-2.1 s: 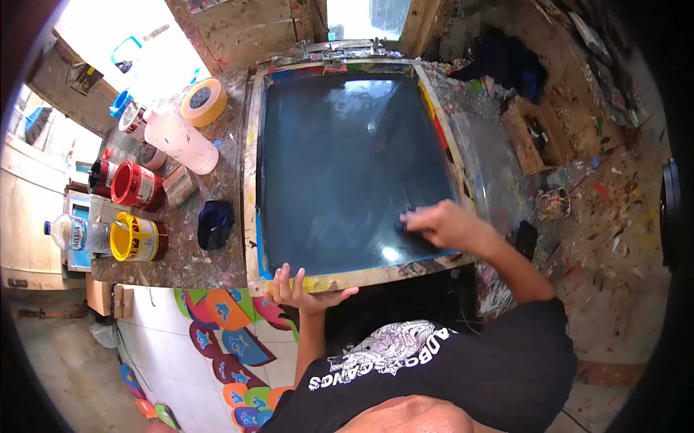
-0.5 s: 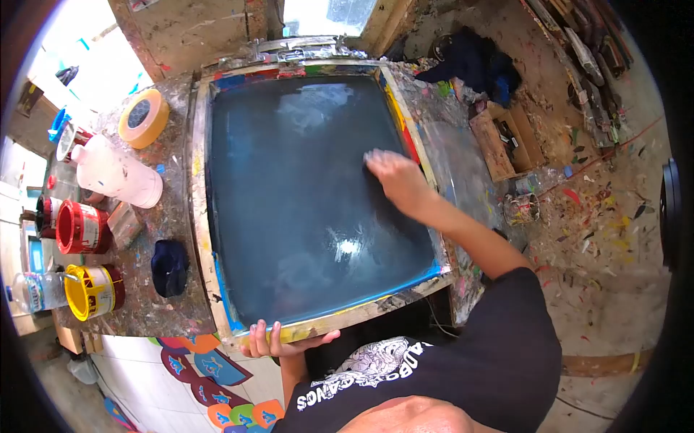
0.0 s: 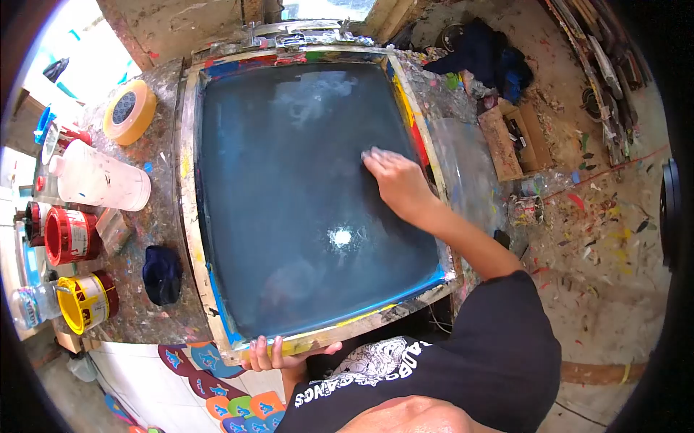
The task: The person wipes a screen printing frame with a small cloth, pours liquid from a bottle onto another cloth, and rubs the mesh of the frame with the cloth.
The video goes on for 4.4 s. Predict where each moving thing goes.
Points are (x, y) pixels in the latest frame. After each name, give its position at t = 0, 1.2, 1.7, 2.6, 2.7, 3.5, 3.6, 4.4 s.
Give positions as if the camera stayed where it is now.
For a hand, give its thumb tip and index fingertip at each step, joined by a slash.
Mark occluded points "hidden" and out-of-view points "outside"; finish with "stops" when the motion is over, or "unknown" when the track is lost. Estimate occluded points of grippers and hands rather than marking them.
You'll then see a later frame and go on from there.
wooden screen printing frame: (309, 195) (312, 192) (317, 185) (294, 182) (288, 187) (315, 181) stops
small dark wiping rag: (368, 158) (391, 133) (467, 75) hidden hidden hidden hidden hidden
left hand: (334, 354)/(269, 351) (337, 345)/(274, 340) (336, 341)/(273, 335) (342, 337)/(282, 333) (342, 339)/(282, 334) (339, 337)/(279, 332) stops
right hand: (380, 175)/(367, 161) (397, 147)/(394, 146) (465, 77)/(463, 68) unknown

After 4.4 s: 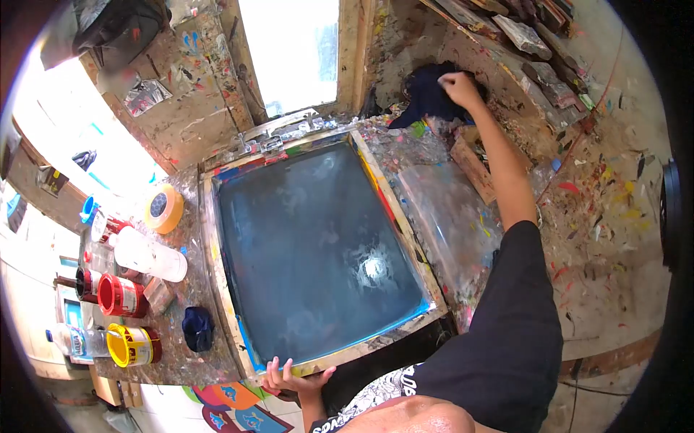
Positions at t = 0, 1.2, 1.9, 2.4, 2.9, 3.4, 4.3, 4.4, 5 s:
small navy blue cloth: hidden (431, 103) (423, 281) (382, 349) (337, 328) (328, 324) (305, 305) (315, 306) (351, 305)
white plastic bottle: (150, 255) (150, 255) (150, 255) (144, 258) (269, 357) (257, 344) (230, 320) (238, 322) (268, 321)
left hand: (337, 368)/(287, 362) (335, 366)/(287, 361) (178, 304)/(146, 309) (161, 246)/(133, 249) (280, 374)/(243, 344) (271, 358)/(251, 323) (233, 332)/(239, 292) (240, 333)/(251, 293) (268, 335)/(287, 290)
right hand: (438, 79)/(441, 78) (427, 94)/(433, 100) (426, 290)/(431, 251) (384, 338)/(371, 334) (340, 323)/(330, 310) (329, 316)/(321, 304) (311, 288)/(300, 288) (324, 288)/(310, 288) (362, 287)/(344, 288)

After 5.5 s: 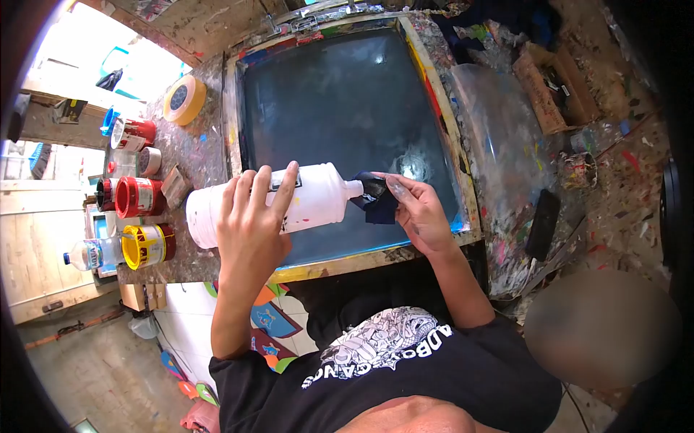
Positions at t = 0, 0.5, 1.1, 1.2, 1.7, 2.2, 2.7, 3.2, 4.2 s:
wooden screen printing frame: (343, 139) (343, 139) (343, 139) (343, 139) (343, 139) (343, 139) (343, 139) (332, 138) (323, 136)
small navy blue cloth: (375, 197) (369, 177) (351, 199) (352, 198) (355, 182) (416, 168) (437, 172) (339, 148) (239, 60)
white plastic bottle: (271, 205) (232, 183) (256, 216) (258, 214) (253, 189) (154, 141) stops
left hand: (271, 222)/(295, 167) (238, 208)/(211, 157) (262, 232)/(269, 183) (262, 231)/(271, 181) (256, 209)/(240, 155) (170, 133)/(140, 135) (211, 212)/(172, 205) (313, 277)/(282, 265) (306, 276)/(254, 284)
right hand: (392, 178)/(370, 174) (394, 158)/(369, 152) (365, 179)/(345, 177) (366, 179)/(346, 177) (372, 165)/(351, 161) (445, 155)/(422, 148) (456, 171)/(444, 151) (341, 164)/(336, 129) (245, 58)/(243, 56)

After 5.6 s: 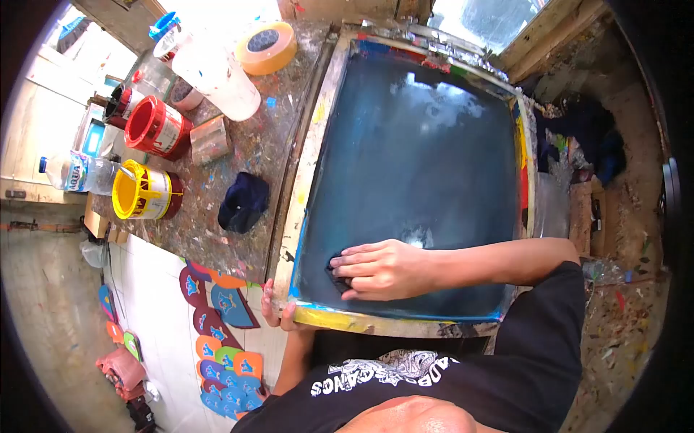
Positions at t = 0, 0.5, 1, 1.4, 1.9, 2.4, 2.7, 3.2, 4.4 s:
small navy blue cloth: (339, 273) (344, 272) (374, 235) (401, 221) (432, 237) (471, 253) (473, 288) (503, 213) (501, 138)
right hand: (352, 269)/(359, 261) (377, 262)/(358, 266) (408, 222)/(384, 226) (432, 216)/(409, 221) (455, 264)/(436, 266) (487, 257)/(476, 258) (492, 281)/(482, 284) (497, 240)/(499, 237) (497, 157)/(497, 156)

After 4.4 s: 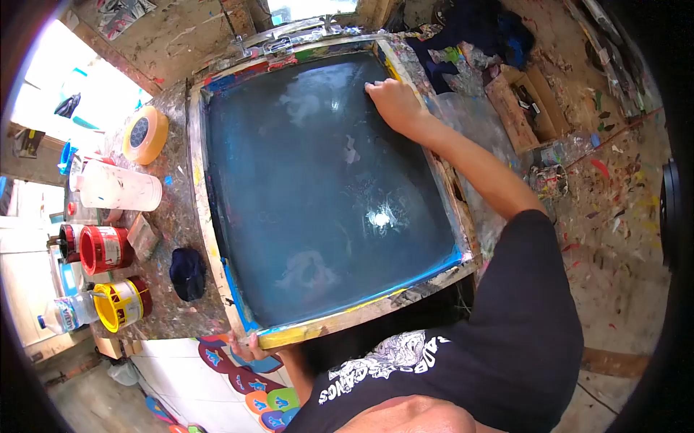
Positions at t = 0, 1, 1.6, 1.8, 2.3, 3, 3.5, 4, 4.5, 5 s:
small navy blue cloth: (371, 90) (267, 100) (215, 105) (219, 145) (233, 122) (250, 226) (248, 221) (248, 254) (261, 299) (348, 269)
right hand: (376, 110)/(376, 109) (287, 105)/(270, 101) (231, 116)/(222, 106) (239, 166)/(239, 157) (251, 144)/(236, 135) (275, 237)/(248, 219) (266, 220)/(246, 209) (274, 269)/(261, 264) (291, 300)/(270, 307) (371, 274)/(348, 276)

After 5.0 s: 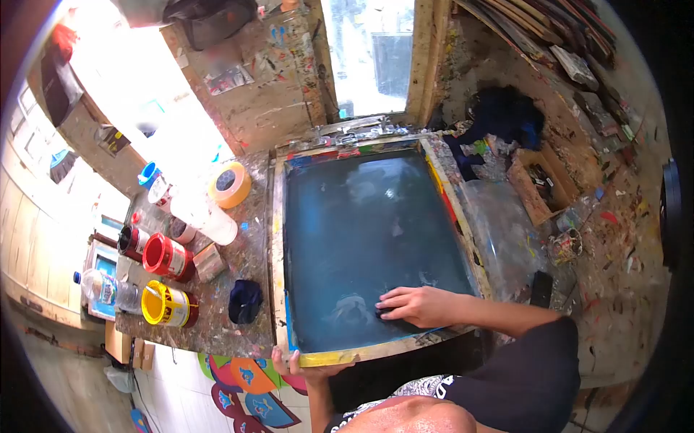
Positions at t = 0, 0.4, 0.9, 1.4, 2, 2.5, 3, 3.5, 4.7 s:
wooden screen printing frame: (371, 247) (376, 243) (376, 241) (376, 241) (375, 239) (357, 258) (355, 254) (357, 255) (364, 256)
small navy blue cloth: (385, 310) (425, 295) (426, 296) (424, 296) (439, 280) (320, 337) (337, 306) (358, 256) (430, 314)
left hand: (350, 355)/(297, 354) (354, 352)/(304, 350) (359, 352)/(312, 349) (357, 354)/(311, 348) (342, 357)/(297, 353) stops
right hand: (402, 315)/(384, 315) (435, 304)/(429, 297) (434, 304)/(429, 297) (433, 303)/(429, 296) (447, 292)/(440, 286) (335, 334)/(328, 333) (352, 300)/(346, 300) (370, 266)/(361, 264) (441, 317)/(435, 312)

